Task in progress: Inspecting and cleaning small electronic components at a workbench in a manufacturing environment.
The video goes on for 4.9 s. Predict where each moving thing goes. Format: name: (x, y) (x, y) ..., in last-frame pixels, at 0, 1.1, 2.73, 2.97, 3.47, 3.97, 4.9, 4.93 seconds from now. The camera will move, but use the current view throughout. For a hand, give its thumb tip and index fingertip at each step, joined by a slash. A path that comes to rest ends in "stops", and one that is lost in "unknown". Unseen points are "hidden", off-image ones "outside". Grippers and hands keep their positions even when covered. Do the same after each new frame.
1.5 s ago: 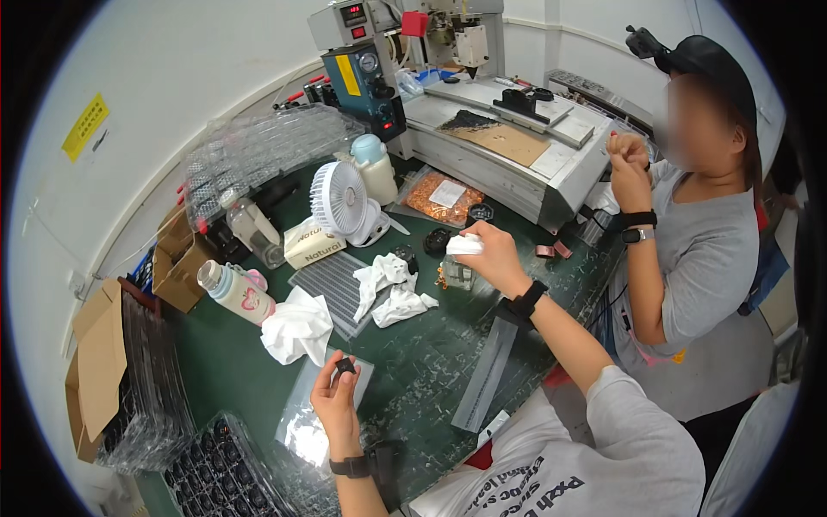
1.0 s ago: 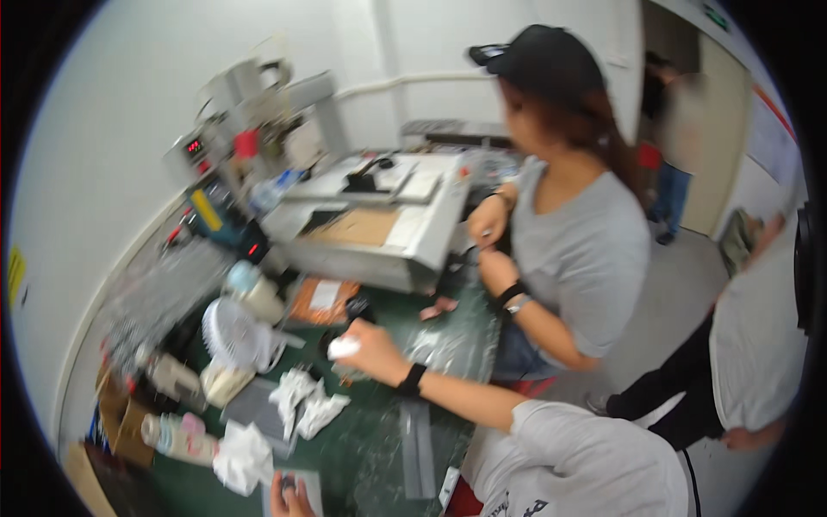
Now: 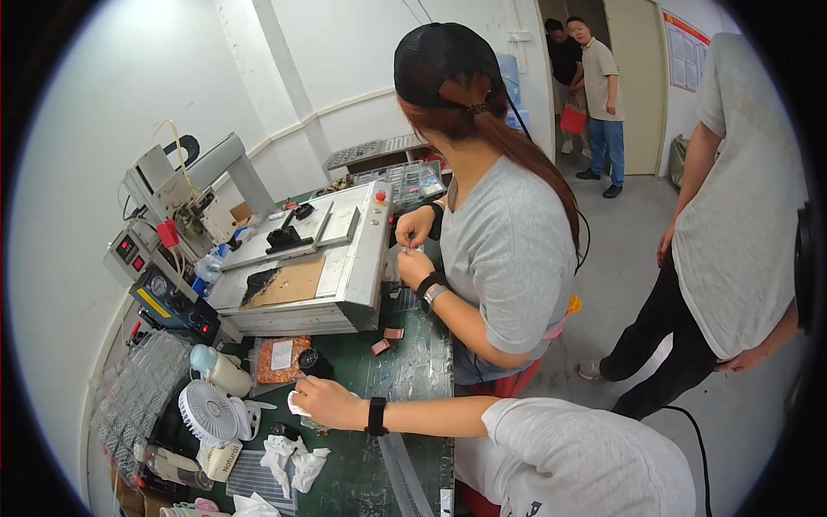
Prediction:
white wiping cloth: (297, 403) (299, 404) outside (333, 486) (323, 489) (335, 490) (331, 495) (330, 498)
left hand: outside outside outside (343, 510)/(311, 500) (332, 509)/(307, 502) stops
right hand: (310, 414)/(302, 402) (312, 410)/(306, 399) (345, 513)/(325, 516) (341, 494)/(329, 486) (327, 488)/(319, 487) (339, 488)/(329, 489) (335, 493)/(327, 494) (336, 495)/(328, 496)

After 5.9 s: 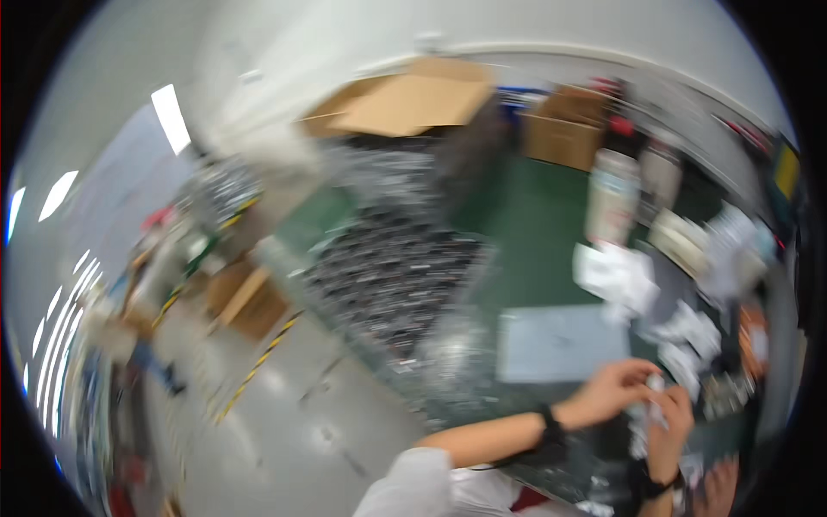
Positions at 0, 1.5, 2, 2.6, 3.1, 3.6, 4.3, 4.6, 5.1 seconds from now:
white wiping cloth: (656, 398) (617, 472) (630, 450) (616, 444) (638, 444) (631, 445) (664, 376) (653, 378) (653, 378)
small black casing: hidden (636, 424) (636, 418) (639, 414) (639, 416) (632, 420) (638, 384) (546, 432) (480, 396)
long clear plastic strip: (711, 416) (711, 416) (711, 416) (711, 416) (711, 416) (711, 416) (711, 416) (641, 477) (644, 429)
left hand: (649, 397)/(658, 374) (623, 443)/(650, 404) (622, 442)/(646, 399) (625, 446)/(645, 398) (622, 440)/(648, 397) (616, 442)/(638, 399) (628, 408)/(640, 370) (539, 449)/(551, 412) (487, 410)/(478, 379)
right hand: (656, 408)/(656, 399) (644, 446)/(650, 434) (646, 434)/(660, 410) (632, 437)/(647, 417) (657, 427)/(674, 398) (646, 434)/(662, 409) (660, 415)/(680, 377) (657, 483)/(672, 449) (651, 463)/(658, 451)

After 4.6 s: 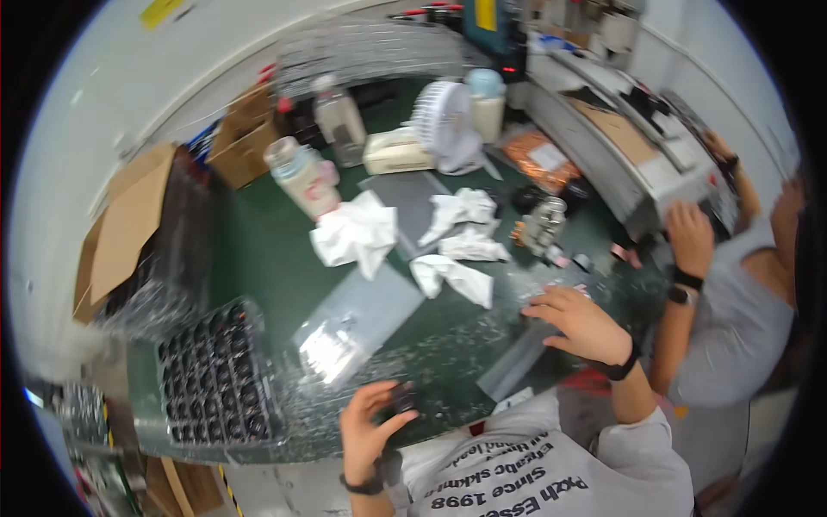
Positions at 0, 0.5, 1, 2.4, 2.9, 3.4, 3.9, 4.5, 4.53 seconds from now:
small black casing: (403, 399) (330, 419) hidden hidden (433, 399) (472, 381) hidden hidden hidden
long clear plastic strip: (519, 359) (459, 348) hidden hidden (379, 328) stops
left hand: (412, 413)/(390, 384) (345, 424)/(320, 409) (382, 421)/(357, 400) (452, 410)/(427, 383) (447, 408)/(426, 378) (476, 389)/(482, 351) (562, 347)/(571, 310) (564, 330)/(562, 315) (563, 332)/(560, 315)
right hand: (548, 343)/(529, 315) (511, 349)/(504, 339) (432, 391)/(429, 384) (455, 399)/(464, 399) (464, 401)/(474, 397) (533, 394)/(549, 402) (558, 379)/(570, 389) stops

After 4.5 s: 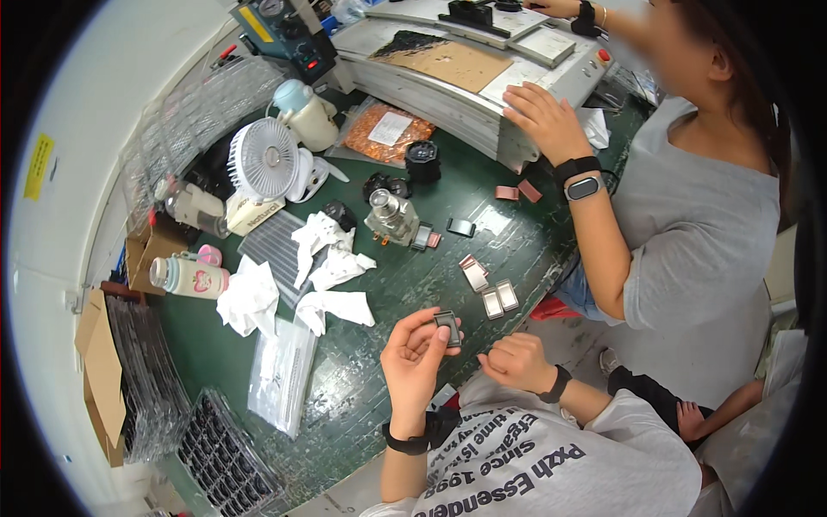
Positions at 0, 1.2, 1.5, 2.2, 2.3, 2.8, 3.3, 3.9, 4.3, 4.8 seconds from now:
small dark gray casing: (447, 327) (389, 369) stops
small silver casing: (477, 275) (477, 275) (473, 271) (476, 286) (472, 294) (417, 380) (375, 386) stops
small pink casing: (469, 265) (469, 265) (469, 265) (469, 265) (469, 265) (469, 265) (471, 275) (391, 397) (395, 399) (402, 414)
left hand: (443, 328)/(437, 309) (384, 368)/(374, 352) (378, 377)/(358, 359) (355, 395)/(341, 379) (360, 393)/(347, 378) (406, 377)/(408, 371) (366, 386)/(356, 390) (389, 393)/(384, 380) (386, 397)/(385, 396) (398, 399)/(391, 408)
right hand: (483, 358)/(505, 365) (486, 317)/(509, 323) (474, 281)/(483, 261) (494, 274)/(462, 282) (487, 282)/(454, 289) (434, 375)/(436, 377) (477, 287)/(475, 266) (413, 403)/(407, 376) (412, 400)/(401, 377) (414, 408)/(397, 389)

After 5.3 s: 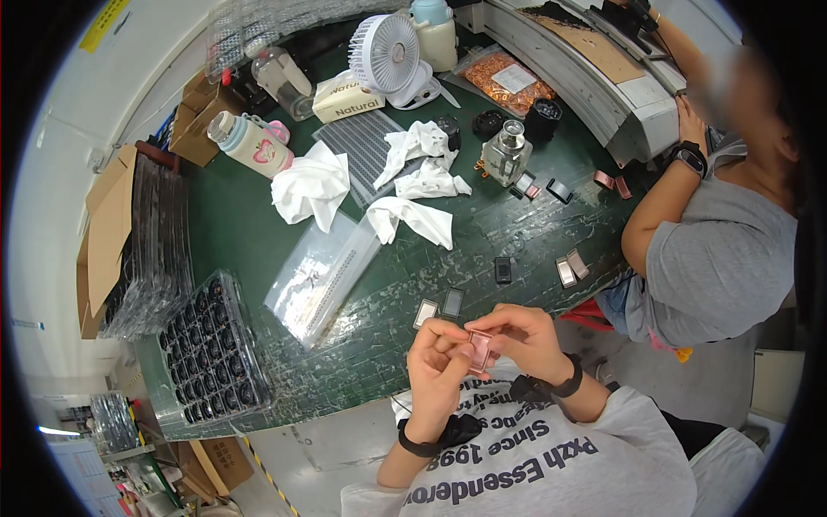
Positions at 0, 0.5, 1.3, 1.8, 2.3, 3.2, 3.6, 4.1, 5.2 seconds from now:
small pink casing: (478, 352) (474, 359) (456, 369) (460, 370) (452, 368) (448, 367) (456, 362) (456, 356) (465, 363)
left hand: (466, 341)/(459, 337) (466, 343)/(453, 340) (452, 364)/(455, 360) (457, 364)/(459, 362) (463, 356)/(460, 352) (456, 352)/(452, 353) (454, 353)/(459, 351) (461, 351)/(457, 349) (463, 353)/(458, 353)
right hand: (485, 342)/(473, 325) (483, 364)/(471, 335) (470, 376)/(462, 358) (472, 377)/(465, 358) (476, 371)/(468, 349) (476, 352)/(467, 337) (485, 350)/(479, 334) (489, 347)/(487, 330) (482, 343)/(474, 328)

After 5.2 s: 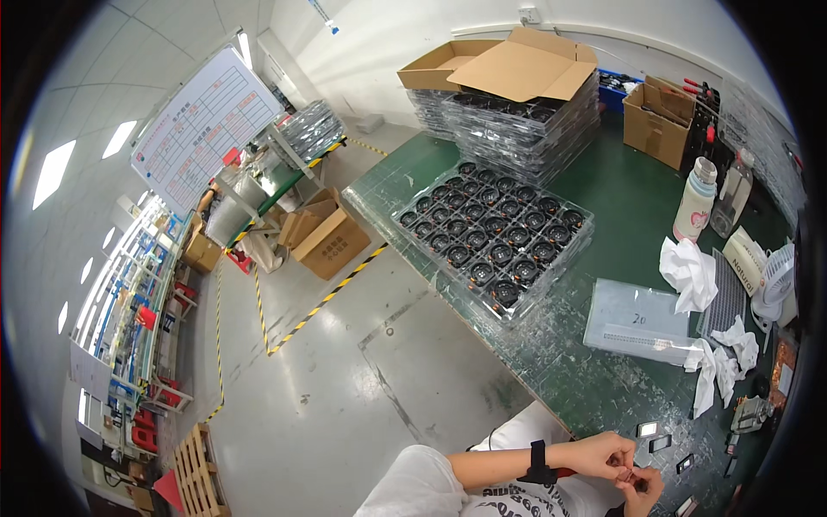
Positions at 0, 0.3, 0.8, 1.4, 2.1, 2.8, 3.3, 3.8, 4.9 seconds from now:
left hand: (626, 473)/(621, 468) (624, 471)/(621, 469) (626, 467)/(622, 466) (620, 486)/(617, 480) (615, 480)/(624, 478) (622, 488)/(615, 480) (621, 492)/(613, 479) (625, 492)/(617, 480) (617, 486)/(628, 478)
right hand: (622, 480)/(634, 468) (621, 482)/(633, 469) (620, 485)/(634, 470) (613, 493)/(626, 480) (612, 493)/(627, 481) (609, 495)/(626, 482) (605, 495)/(626, 483) (610, 494)/(628, 484) (613, 495)/(635, 484)

